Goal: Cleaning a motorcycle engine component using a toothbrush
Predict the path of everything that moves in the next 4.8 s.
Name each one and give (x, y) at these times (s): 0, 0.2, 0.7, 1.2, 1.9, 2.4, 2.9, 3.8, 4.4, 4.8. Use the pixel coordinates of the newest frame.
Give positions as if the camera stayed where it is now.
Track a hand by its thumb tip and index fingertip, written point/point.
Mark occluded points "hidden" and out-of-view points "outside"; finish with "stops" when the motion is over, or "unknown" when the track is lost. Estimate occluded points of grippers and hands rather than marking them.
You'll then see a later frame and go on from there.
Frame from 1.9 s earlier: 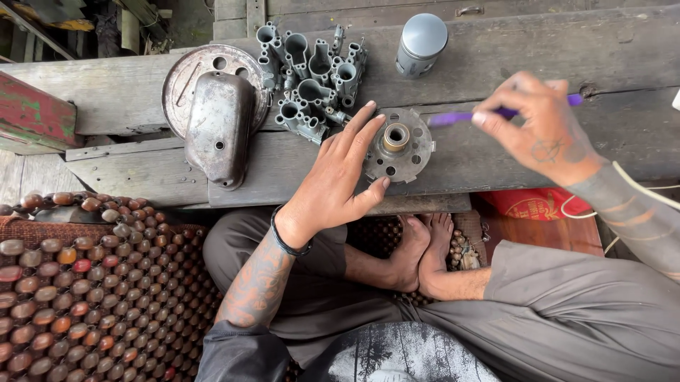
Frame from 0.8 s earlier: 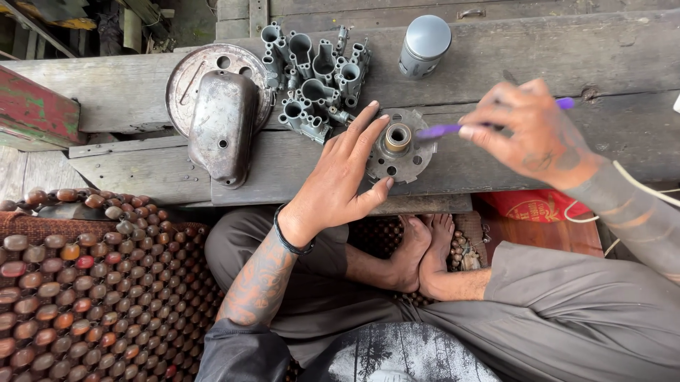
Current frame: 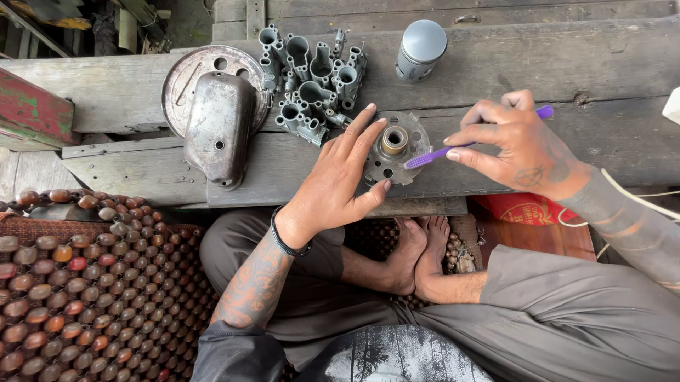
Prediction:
purple toothbrush: (480, 137) (487, 132) (492, 123) (482, 135) (488, 128) (481, 137) (497, 123) (490, 124) (476, 141) (485, 129)
left hand: (386, 186)/(382, 123) (387, 186)/(382, 123) (388, 188)/(383, 123) (381, 186)/(386, 124) (402, 200)/(382, 120) (400, 195)/(379, 119) stops
right hand: (455, 155)/(454, 147) (460, 151)/(457, 145) (464, 142)/(461, 136) (457, 150)/(456, 143) (461, 144)/(459, 137) (456, 156)/(455, 148) (466, 145)/(464, 137) (464, 143)/(460, 137) (458, 155)/(452, 150) (465, 144)/(459, 138)

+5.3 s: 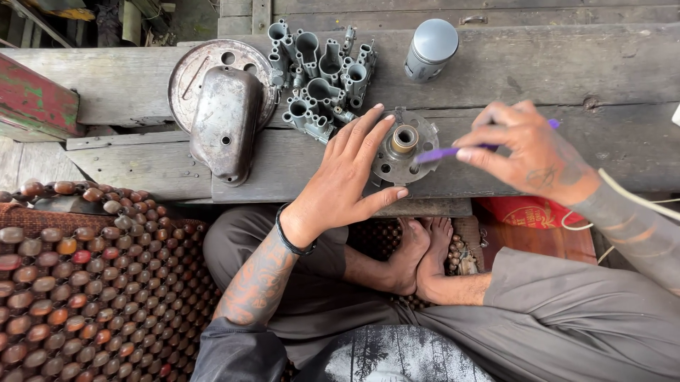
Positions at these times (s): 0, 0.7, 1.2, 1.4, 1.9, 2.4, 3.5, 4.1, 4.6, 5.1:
purple toothbrush: (488, 141) (499, 126) (487, 145) (498, 127) (479, 151) (500, 128) (485, 141) (488, 138) (501, 119) (487, 142)
right hand: (467, 154)/(462, 149) (473, 146)/(469, 141) (465, 164)/(460, 155) (471, 148)/(467, 142) (458, 167)/(453, 158) (472, 151)/(467, 145) (462, 160)/(456, 151) (463, 156)/(458, 147) (471, 143)/(466, 136) (463, 159)/(457, 149)

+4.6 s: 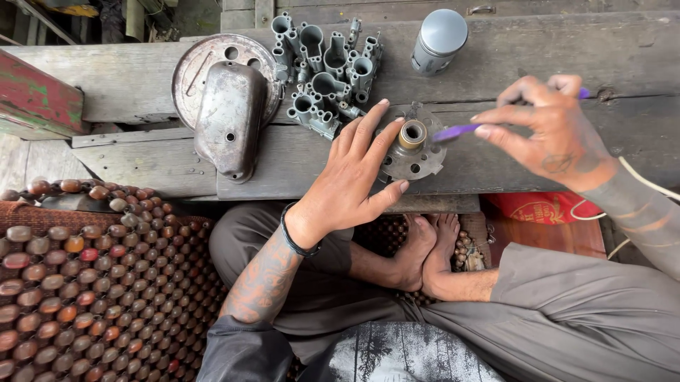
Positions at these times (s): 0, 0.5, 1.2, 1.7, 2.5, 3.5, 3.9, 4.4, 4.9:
purple toothbrush: (511, 115) (496, 138) (496, 134) (509, 125) (509, 127) (518, 115) (519, 118) (502, 134) (514, 123)
right hand: (480, 139)/(474, 131) (471, 156)/(465, 145) (471, 155)/(466, 143) (478, 148)/(473, 138) (482, 145)/(479, 136) (486, 138)/(482, 130) (487, 138)/(483, 131) (474, 152)/(471, 141) (481, 144)/(476, 137)

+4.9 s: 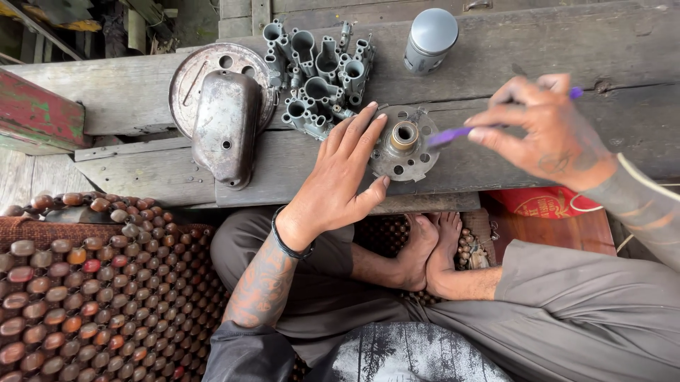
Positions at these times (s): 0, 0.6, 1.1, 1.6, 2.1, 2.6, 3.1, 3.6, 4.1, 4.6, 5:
purple toothbrush: (505, 118) (510, 105) (488, 133) (504, 106) (486, 134) (504, 110) (497, 127) (516, 101) (494, 128) (517, 106) (504, 120)
right hand: (473, 140)/(468, 133) (476, 130)/(473, 122) (464, 151)/(459, 142) (473, 130)/(471, 124) (462, 152)/(456, 144) (472, 135)/(470, 127) (464, 146)/(463, 133) (479, 124)/(479, 114) (463, 145)/(461, 131) (478, 129)/(479, 119) (474, 142)/(470, 131)

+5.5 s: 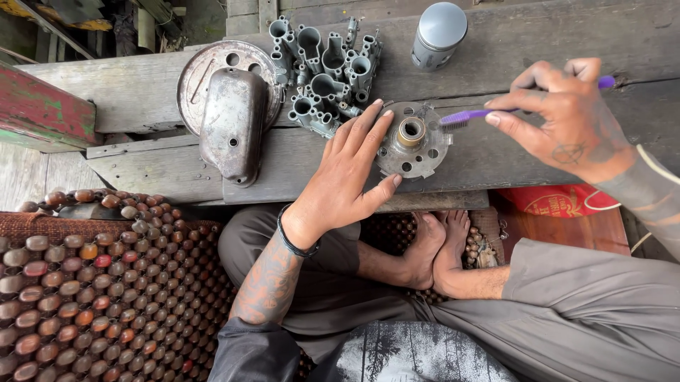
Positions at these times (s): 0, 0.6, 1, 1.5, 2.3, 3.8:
purple toothbrush: (527, 102) (522, 104) (514, 112) (513, 111) (504, 122) (494, 132)
right hand: (487, 125)/(487, 115) (485, 127)/(485, 117) (479, 131)/(479, 122) (478, 133)/(477, 125) (476, 143)/(475, 131) (465, 153)/(461, 142)

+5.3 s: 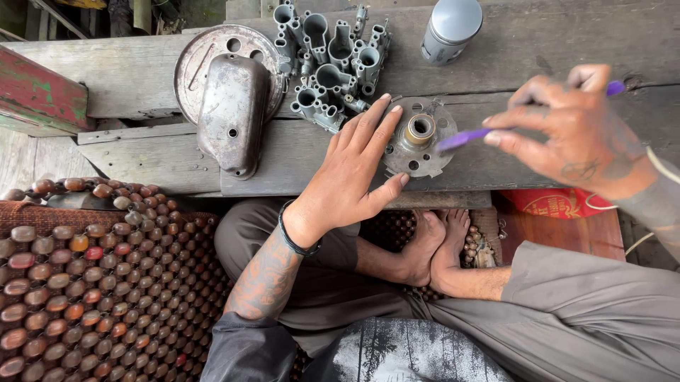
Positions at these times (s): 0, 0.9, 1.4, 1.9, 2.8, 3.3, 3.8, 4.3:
purple toothbrush: (530, 117) (525, 114) (515, 127) (524, 123) (528, 113) (508, 135) (532, 107) (513, 128)
right hand: (490, 140)/(488, 129) (491, 140)/(488, 128) (489, 148)/(485, 135) (491, 145)/(488, 136) (492, 139)/(489, 129) (478, 156)/(475, 146) (493, 131)/(494, 124) (476, 148)/(475, 138)

